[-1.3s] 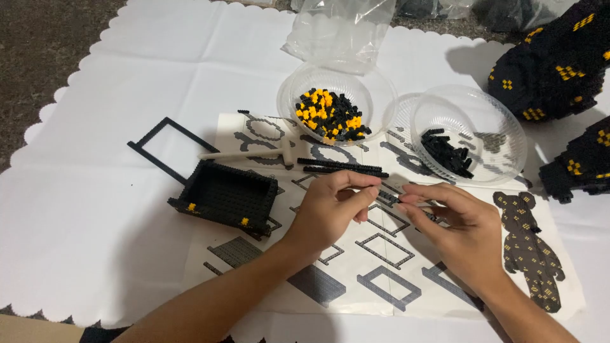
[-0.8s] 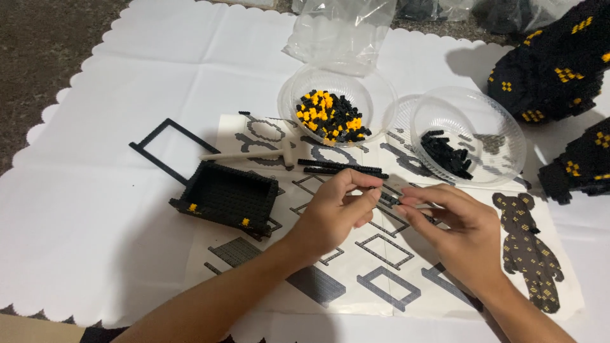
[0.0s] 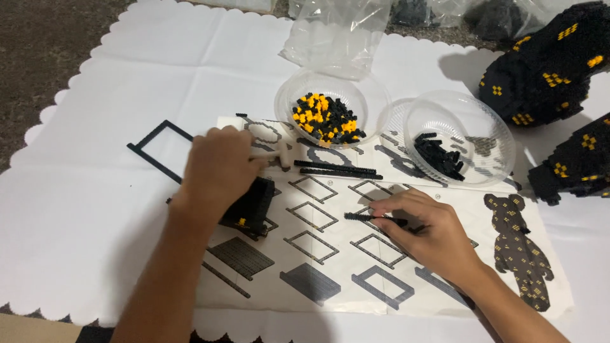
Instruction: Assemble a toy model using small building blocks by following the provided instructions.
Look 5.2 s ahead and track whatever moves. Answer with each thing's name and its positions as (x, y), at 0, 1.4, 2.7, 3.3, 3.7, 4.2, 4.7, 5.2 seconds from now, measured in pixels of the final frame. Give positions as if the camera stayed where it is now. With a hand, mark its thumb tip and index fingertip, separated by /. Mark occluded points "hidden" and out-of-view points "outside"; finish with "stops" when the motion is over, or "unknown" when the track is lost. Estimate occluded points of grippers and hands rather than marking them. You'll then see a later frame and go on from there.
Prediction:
black brick strip under assembly: (376, 218) (391, 218) (383, 216) (392, 218) (384, 216) (386, 211) (387, 208) (375, 187)
small white plastic hammer: (267, 156) (368, 213) (373, 195) (382, 215) (314, 172) (262, 156) stops
left hand: (262, 161)/(248, 147) (351, 208)/(345, 218) (356, 197)/(357, 206) (367, 216)/(374, 221) (305, 173)/(312, 168) (354, 210)/(359, 185) (369, 213)/(365, 203) (353, 188)/(355, 175)
right hand: (376, 223)/(370, 212) (383, 224)/(378, 195) (387, 225)/(383, 203) (386, 224)/(380, 198) (387, 222)/(382, 200) (389, 219)/(391, 199) (393, 219)/(397, 201) (412, 201)/(420, 184)

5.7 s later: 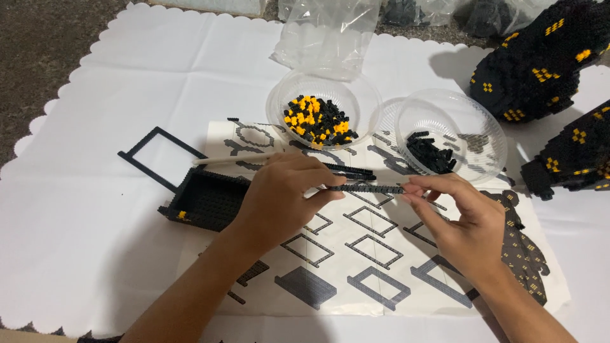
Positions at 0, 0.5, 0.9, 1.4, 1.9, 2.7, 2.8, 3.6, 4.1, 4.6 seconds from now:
black brick strip under assembly: (366, 189) (356, 201) (354, 209) (354, 210) (354, 212) (354, 212) (353, 212) (361, 218) stops
small thin black brick: hidden hidden hidden hidden hidden hidden hidden (385, 200) (363, 209) (351, 191)
left hand: (340, 194)/(340, 181) (339, 206)/(326, 200) (337, 214)/(324, 212) (338, 214)/(324, 214) (337, 216)/(323, 215) (337, 216)/(324, 215) (336, 217)/(325, 215) (335, 200)/(341, 196) (365, 215)/(365, 206) (348, 192)/(356, 182)
right hand: (403, 198)/(411, 183) (421, 176)/(428, 165) (425, 176)/(426, 167) (421, 176)/(423, 168) (421, 177)/(426, 168) (426, 179)/(434, 160) (428, 177)/(435, 158) (397, 203)/(395, 189) (377, 220)/(383, 193) (382, 212)/(369, 205)

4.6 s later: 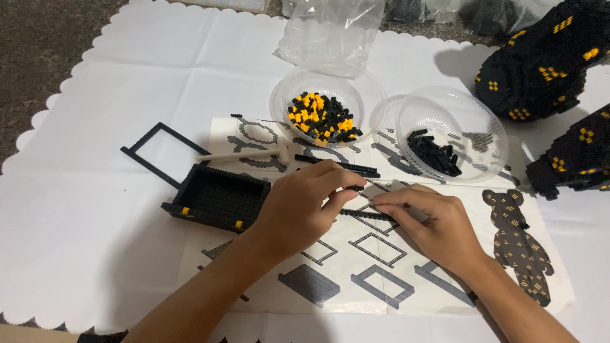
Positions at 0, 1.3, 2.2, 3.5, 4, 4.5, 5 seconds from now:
black brick strip under assembly: (367, 214) (382, 203) (392, 184) (377, 184) (382, 186) (385, 178) (393, 182)
left hand: (352, 190)/(360, 180) (343, 179)/(352, 175) (348, 179)/(358, 172) (357, 188)/(362, 177) (353, 183)/(355, 175) (354, 178)/(354, 171) (363, 186)/(362, 177)
right hand: (385, 210)/(373, 203) (375, 207)/(370, 194) (382, 194)/(381, 166) (382, 191)/(375, 179) (375, 204)/(374, 170) (382, 191)/(381, 163) (381, 192)/(388, 161)

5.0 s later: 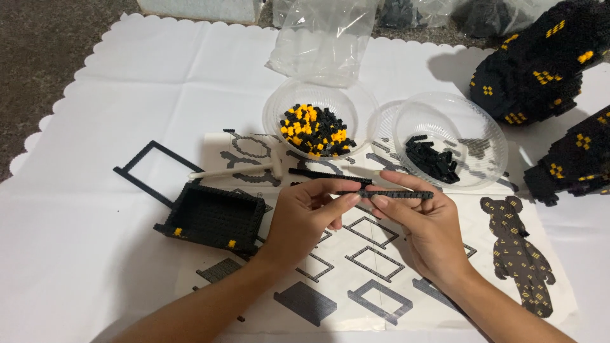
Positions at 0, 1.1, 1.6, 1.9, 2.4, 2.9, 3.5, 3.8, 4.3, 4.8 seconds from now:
black brick strip under assembly: (386, 194) (392, 200) (394, 200) (394, 200) (395, 199) (397, 197) (397, 196) (399, 197) (399, 196) (361, 210)
left hand: (355, 199)/(356, 189) (360, 203)/(366, 196) (362, 202)/(369, 189) (364, 205)/(370, 192) (363, 203)/(372, 189) (358, 200)/(362, 194) (360, 201)/(361, 193) (359, 200)/(360, 193) (354, 199)/(359, 188) (333, 210)/(330, 205)
right hand: (375, 203)/(381, 172) (375, 206)/(381, 172) (379, 204)/(381, 172) (378, 205)/(379, 177) (382, 203)/(380, 187) (385, 205)/(380, 186) (380, 202)/(379, 185) (380, 201)/(377, 186) (381, 202)/(378, 185) (363, 216)/(356, 201)

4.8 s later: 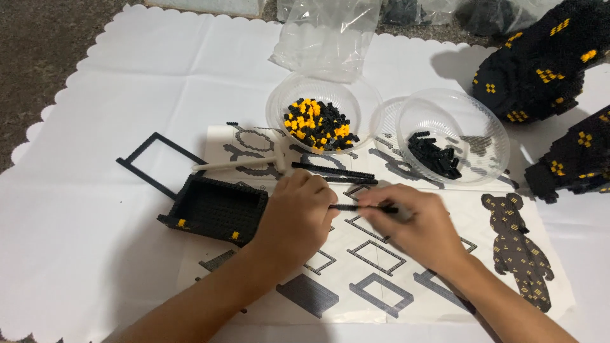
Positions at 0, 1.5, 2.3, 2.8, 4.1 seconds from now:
small white plastic hammer: (249, 163) (352, 208) (346, 213) (347, 209) (299, 175)
left hand: (334, 207)/(331, 203) (339, 204)/(342, 210) (335, 208)/(342, 212) (336, 205)/(340, 214) (296, 176)/(297, 170)
right hand: (364, 213)/(357, 199) (374, 220)/(362, 202) (376, 218)/(365, 205) (377, 218)/(366, 202) (374, 213)/(362, 201)

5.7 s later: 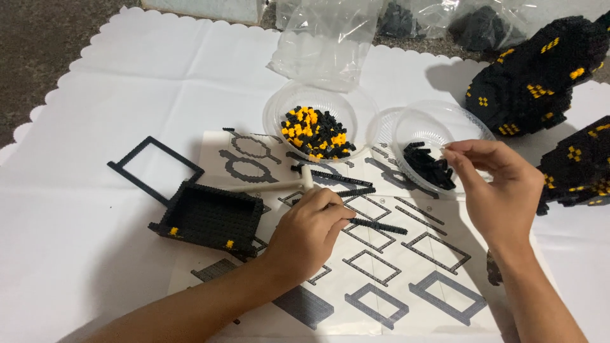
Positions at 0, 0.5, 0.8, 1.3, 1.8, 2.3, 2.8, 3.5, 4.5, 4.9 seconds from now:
clear plastic bowl of black bricks: (446, 147) (446, 147) (450, 149) (454, 147) (451, 154) (463, 150) (465, 150) (449, 145) stops
short wide black brick: hidden hidden hidden hidden hidden hidden (422, 167) (394, 217) hidden hidden
left hand: (346, 217)/(351, 213) (347, 217)/(354, 218) (348, 218)/(355, 218) (347, 219)/(354, 218) (350, 220)/(355, 220) stops
right hand: (450, 150)/(453, 149) (463, 144)/(464, 142) (435, 182)/(430, 150) (439, 177)/(428, 157) (421, 188)/(417, 169) (436, 170)/(422, 157) (434, 164)/(420, 160) (421, 185)/(414, 167) (444, 167)/(437, 148) (438, 178)/(436, 149)

